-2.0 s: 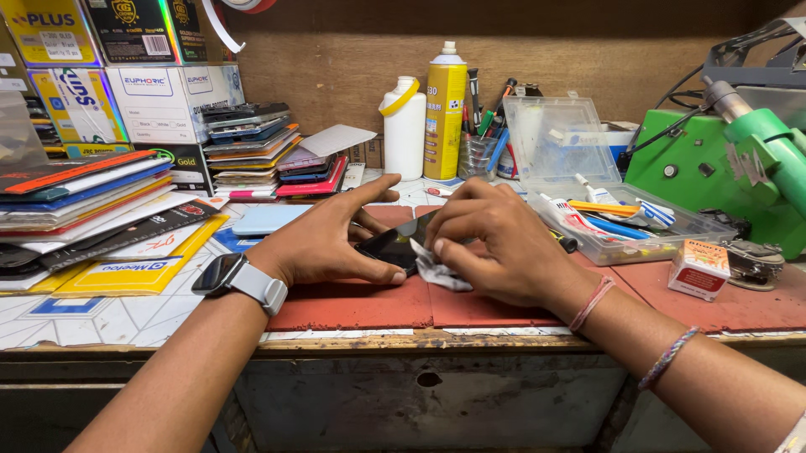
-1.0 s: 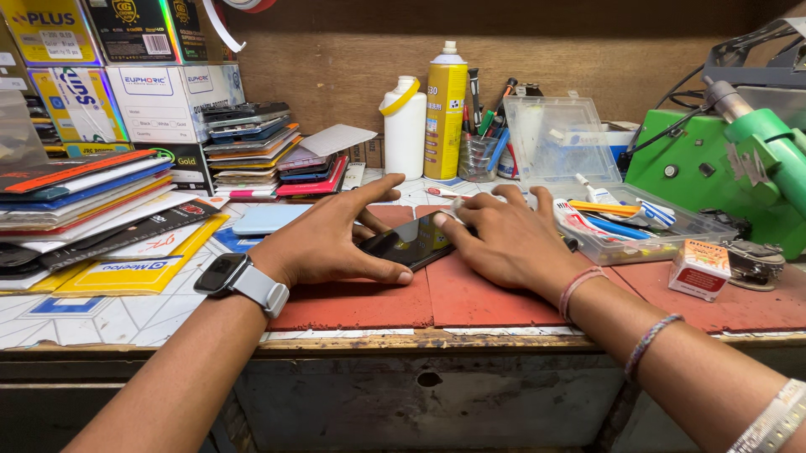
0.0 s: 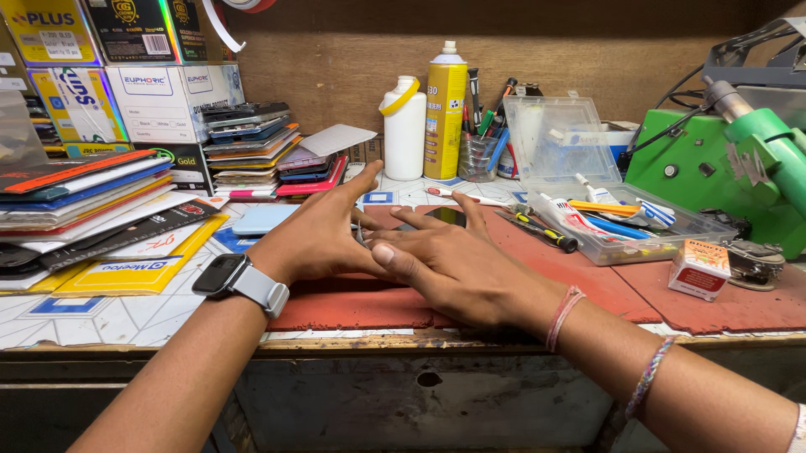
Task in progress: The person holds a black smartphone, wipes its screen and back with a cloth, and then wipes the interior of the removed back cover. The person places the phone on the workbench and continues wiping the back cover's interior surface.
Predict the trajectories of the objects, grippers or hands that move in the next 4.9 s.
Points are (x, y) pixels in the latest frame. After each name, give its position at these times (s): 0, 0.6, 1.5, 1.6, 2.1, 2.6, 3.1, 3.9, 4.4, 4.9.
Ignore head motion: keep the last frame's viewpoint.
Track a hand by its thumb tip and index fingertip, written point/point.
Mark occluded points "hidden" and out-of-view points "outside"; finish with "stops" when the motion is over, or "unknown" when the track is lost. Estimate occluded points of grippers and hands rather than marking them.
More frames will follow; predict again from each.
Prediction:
black smartphone: (422, 229) (422, 241) (393, 251) (396, 249) (408, 248) stops
small white cloth: (397, 236) (382, 250) (367, 234) (364, 240) (368, 196) (375, 199) (409, 188) (404, 181) (396, 174) (404, 179)
left hand: (399, 270)/(374, 160) (398, 278)/(390, 167) (395, 279)/(398, 162) (394, 278)/(396, 164) (362, 171)/(361, 115) (331, 150)/(350, 107) (367, 182)/(378, 118) (342, 155)/(362, 103) (352, 156)/(380, 123) (368, 171)/(414, 171)
right hand: (385, 251)/(366, 245) (400, 267)/(401, 258) (378, 238)/(378, 227) (379, 245)/(374, 234) (379, 208)/(384, 190) (376, 212)/(386, 212) (410, 173)/(403, 193) (399, 186)/(396, 169) (412, 181)/(408, 167) (413, 170)/(417, 156)

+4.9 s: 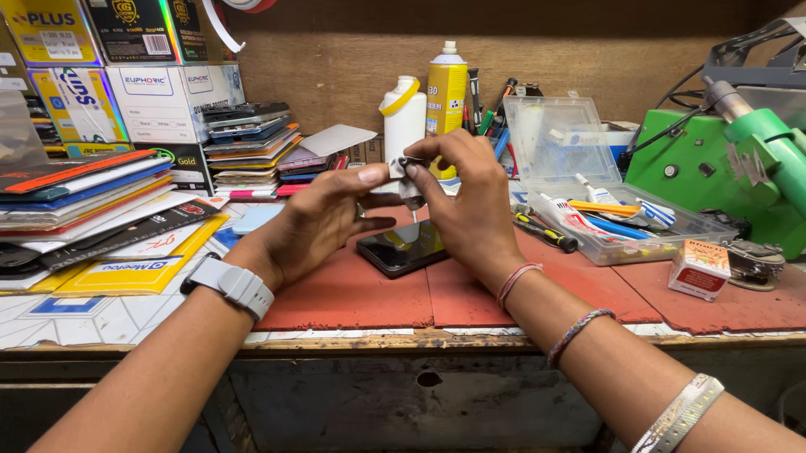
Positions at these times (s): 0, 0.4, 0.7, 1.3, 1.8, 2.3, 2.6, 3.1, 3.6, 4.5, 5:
black smartphone: (409, 247) (409, 247) (409, 247) (409, 247) (391, 247) (404, 242) (403, 242) (404, 245) (405, 248) (417, 241) (420, 240)
small white cloth: (403, 180) (380, 176) (387, 192) (390, 227) (407, 269) (369, 247) (370, 249) (374, 251) (414, 226) (453, 214) (479, 223)
left hand: (367, 172)/(413, 171) (388, 190)/(397, 184) (385, 186)/(379, 203) (363, 199)/(377, 188) (386, 287)/(380, 243) (388, 283)/(383, 214) (389, 279)/(386, 208) (392, 283)/(384, 202) (394, 282)/(377, 214) (396, 280)/(376, 242) (396, 280)/(377, 245)
right hand: (412, 170)/(416, 157) (396, 179)/(388, 168) (407, 177)/(407, 177) (401, 224)/(385, 210) (401, 261)/(403, 260) (377, 252)/(369, 239) (385, 250)/(374, 241) (394, 246)/(369, 240) (429, 222)/(432, 228) (466, 216)/(460, 216) (493, 232)/(492, 230)

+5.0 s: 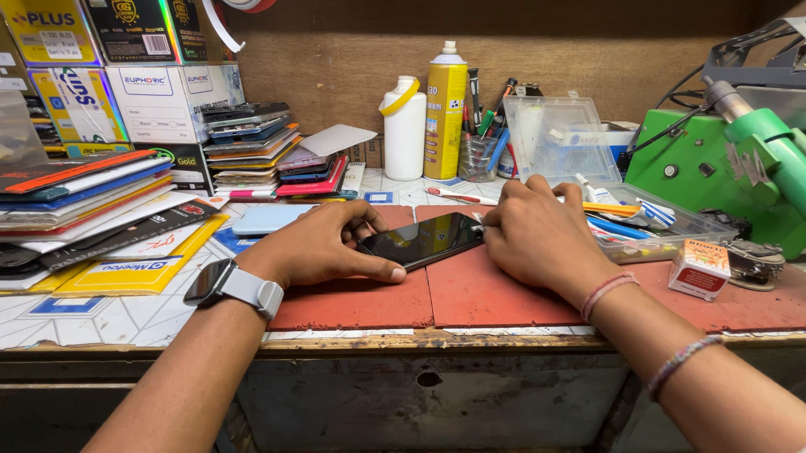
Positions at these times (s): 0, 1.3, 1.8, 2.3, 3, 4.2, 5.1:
black smartphone: (422, 239) (397, 248) (426, 237) (406, 207) (408, 216) (420, 232) (404, 251)
small white cloth: (480, 223) (380, 241) (474, 200) (493, 185) hidden (461, 219) (446, 171)
grey-green phone back cover: hidden hidden hidden (414, 208) (411, 220) (420, 226) (437, 171)
left hand: (398, 279)/(379, 244) (399, 282)/(379, 248) (408, 270)/(398, 232) (399, 202)/(388, 190) (400, 208)/(396, 190) (417, 261)/(378, 221) (404, 152)/(446, 167)
right hand: (494, 232)/(493, 230) (451, 261)/(406, 248) (478, 202)/(484, 200) (495, 184)/(490, 175) (437, 194)/(425, 182) (474, 214)/(467, 208) (459, 185)/(455, 171)

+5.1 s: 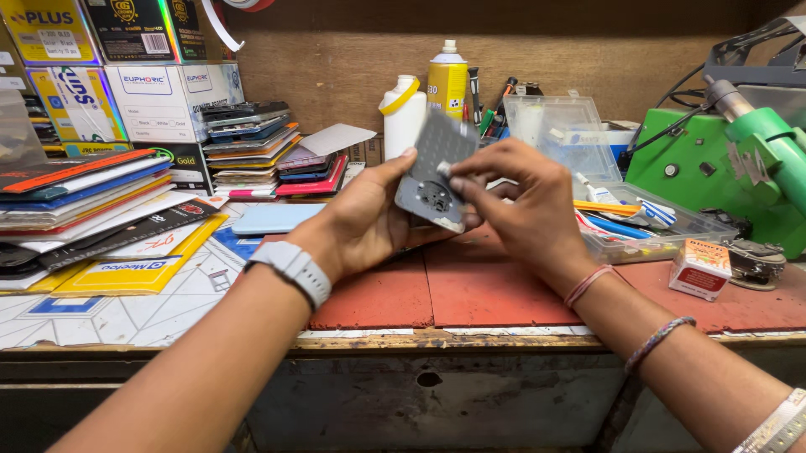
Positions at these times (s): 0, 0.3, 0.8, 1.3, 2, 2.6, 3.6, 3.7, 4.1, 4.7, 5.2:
small white cloth: (446, 170) (430, 190) (468, 170) (425, 177) (405, 198) (410, 176) (382, 198) (392, 192) (416, 174) (501, 181) (414, 140)
grey-green phone back cover: (437, 170) (435, 177) (437, 197) (434, 195) (432, 164) (408, 146) (404, 145) (390, 141) (414, 152) (453, 187) (420, 163)
left hand: (404, 151)/(446, 166) (404, 161)/(437, 182) (412, 169)/(448, 183) (419, 162)/(445, 179) (399, 164)/(423, 148) (391, 161)/(408, 140) (375, 154)/(400, 139) (364, 152)/(389, 135) (385, 158)/(413, 147) (437, 184)/(453, 152) (391, 143)/(438, 149)
right hand: (459, 184)/(454, 170) (453, 203)/(443, 186) (477, 174)/(474, 162) (441, 217)/(432, 198) (431, 232)/(415, 212) (434, 232)/(412, 188) (422, 250)/(389, 203) (429, 231)/(404, 186) (434, 218)/(430, 161) (509, 156)/(499, 164) (436, 218)/(420, 160)

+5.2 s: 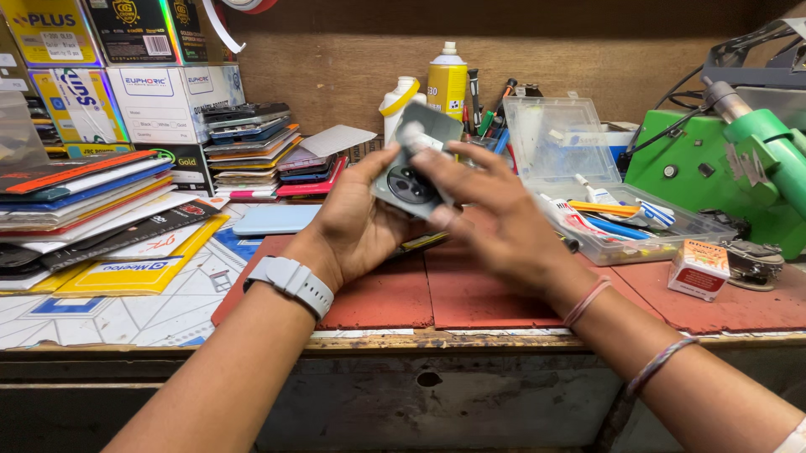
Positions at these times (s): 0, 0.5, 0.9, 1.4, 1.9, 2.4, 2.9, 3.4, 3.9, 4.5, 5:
black smartphone: (416, 242) (416, 242) (416, 242) (416, 242) (416, 242) (416, 242) (416, 242) (416, 242) (416, 242) (416, 242) (393, 237)
small white cloth: (414, 138) (381, 180) (393, 170) (388, 158) (391, 170) (451, 126) (432, 227) (426, 223) (458, 198) (435, 215) (398, 220)
grey-green phone back cover: (419, 161) (405, 144) (402, 148) (406, 120) (424, 142) (442, 182) (424, 144) (393, 192) (398, 204) stops
left hand: (391, 141)/(437, 148) (367, 132)/(423, 138) (362, 134)/(419, 139) (366, 113)/(425, 123) (376, 115)/(442, 130) (432, 144)/(462, 152) (402, 130)/(441, 149) (377, 175)/(372, 167) (369, 199)/(373, 193) (394, 221)/(362, 215) (404, 271)/(365, 226)
right hand: (436, 217)/(420, 158) (410, 267)/(383, 194) (406, 251)/(389, 175) (406, 251)/(388, 169) (409, 240)/(401, 157) (455, 181)/(460, 136) (460, 192)/(459, 159) (448, 229)/(451, 220) (473, 195)/(470, 181) (454, 235)/(445, 219) (444, 247)/(416, 227)

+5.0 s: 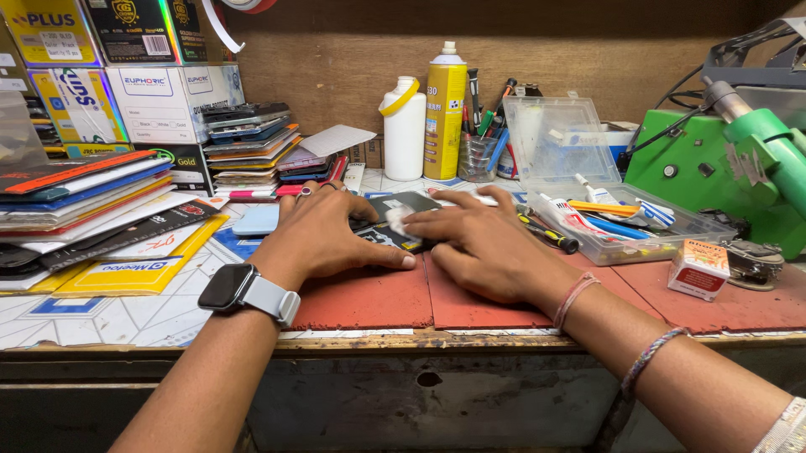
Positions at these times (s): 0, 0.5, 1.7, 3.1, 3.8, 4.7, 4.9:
small white cloth: (401, 220) (392, 227) (365, 238) (370, 235) (394, 222) (431, 207) (458, 223)
left hand: (407, 272)/(368, 227) (404, 266)/(372, 227) (386, 269)/(365, 210) (388, 270)/(368, 212) stops
right hand: (446, 247)/(419, 227) (426, 251)/(406, 232) (397, 263)/(369, 208) (393, 268)/(369, 222) (404, 238)/(405, 244) (428, 220)/(428, 211) (454, 209)/(466, 218)

